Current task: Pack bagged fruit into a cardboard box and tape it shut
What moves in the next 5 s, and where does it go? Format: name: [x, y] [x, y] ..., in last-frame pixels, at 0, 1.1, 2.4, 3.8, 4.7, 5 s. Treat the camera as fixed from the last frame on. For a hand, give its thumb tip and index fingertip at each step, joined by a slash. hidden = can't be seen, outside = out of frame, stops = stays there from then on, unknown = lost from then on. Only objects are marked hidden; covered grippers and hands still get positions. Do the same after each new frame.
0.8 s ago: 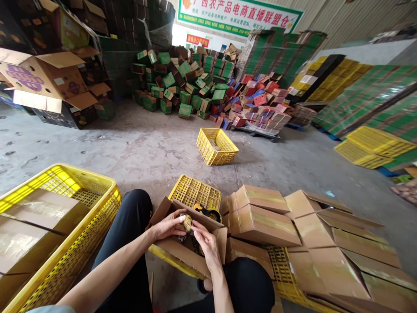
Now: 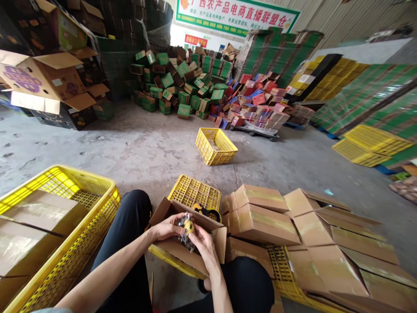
left hand: [185, 233]/[192, 216] [186, 229]/[189, 219] [186, 219]/[190, 217] [185, 216]/[189, 222] [183, 211]/[189, 219] [186, 222]/[187, 218]
right hand: [189, 232]/[190, 222] [191, 231]/[193, 221] [198, 228]/[196, 218] [202, 226]/[201, 225] stops

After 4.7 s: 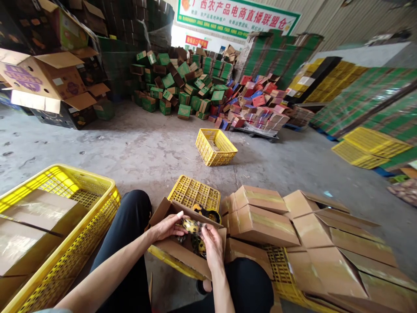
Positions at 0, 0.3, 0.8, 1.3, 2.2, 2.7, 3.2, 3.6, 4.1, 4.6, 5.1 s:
left hand: [183, 212]/[189, 219] [186, 222]/[187, 219] [186, 230]/[189, 213] [187, 227]/[191, 221] [187, 230]/[191, 220] [187, 227]/[187, 221] [186, 229]/[190, 215] [187, 229]/[190, 221] [187, 232]/[190, 222] [187, 221]/[193, 223] [187, 231]/[191, 220]
right hand: [203, 226]/[201, 224] [202, 228]/[199, 225] [198, 228]/[200, 220] [198, 228]/[200, 220] [195, 229]/[197, 223] [194, 231]/[195, 224] [194, 230]/[197, 220] [194, 232]/[194, 221] [191, 232]/[192, 223] [194, 228]/[191, 223] [197, 227]/[196, 219]

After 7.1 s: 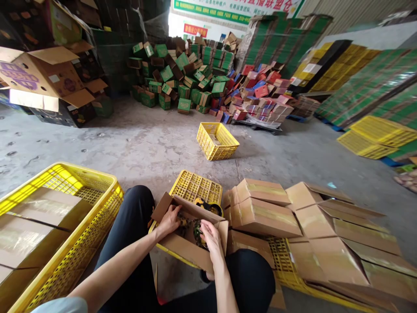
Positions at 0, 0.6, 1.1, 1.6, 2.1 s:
left hand: [176, 221]/[182, 207] [176, 223]/[182, 218] [175, 222]/[183, 210] [178, 220]/[184, 214] [185, 228]/[186, 229]
right hand: [201, 222]/[200, 221] [195, 222]/[193, 220] [180, 225]/[181, 215] [192, 225]/[188, 218] [194, 234]/[191, 226]

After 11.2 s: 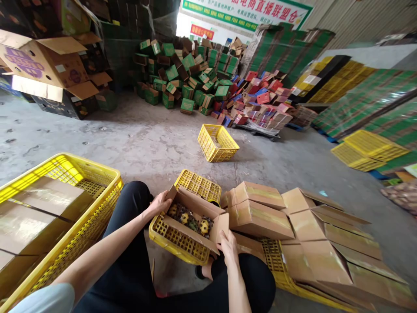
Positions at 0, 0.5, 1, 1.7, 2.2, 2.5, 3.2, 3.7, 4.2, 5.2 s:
left hand: [172, 200]/[172, 198] [164, 190]/[168, 195] [165, 190]/[169, 198] [165, 191]/[169, 199] [165, 190]/[169, 200] [168, 190]/[171, 202] [175, 195]/[175, 203] [176, 197]/[175, 204] [174, 202]/[175, 201] [171, 206]/[176, 202]

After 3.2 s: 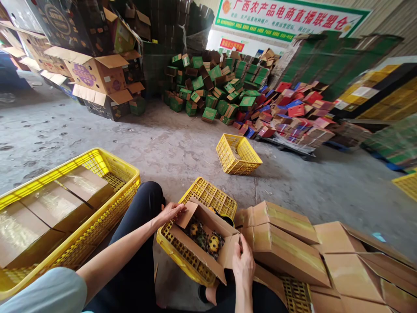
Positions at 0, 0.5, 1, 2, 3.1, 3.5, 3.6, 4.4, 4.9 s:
left hand: [187, 204]/[186, 211] [188, 206]/[186, 212] [185, 211]/[186, 209] stops
right hand: [238, 241]/[240, 234] [238, 241]/[240, 236] [237, 242]/[240, 237] [235, 247]/[231, 242] [227, 251]/[221, 245] [226, 258]/[218, 244] [227, 262]/[218, 244] [220, 279]/[219, 247] [219, 261]/[220, 249]

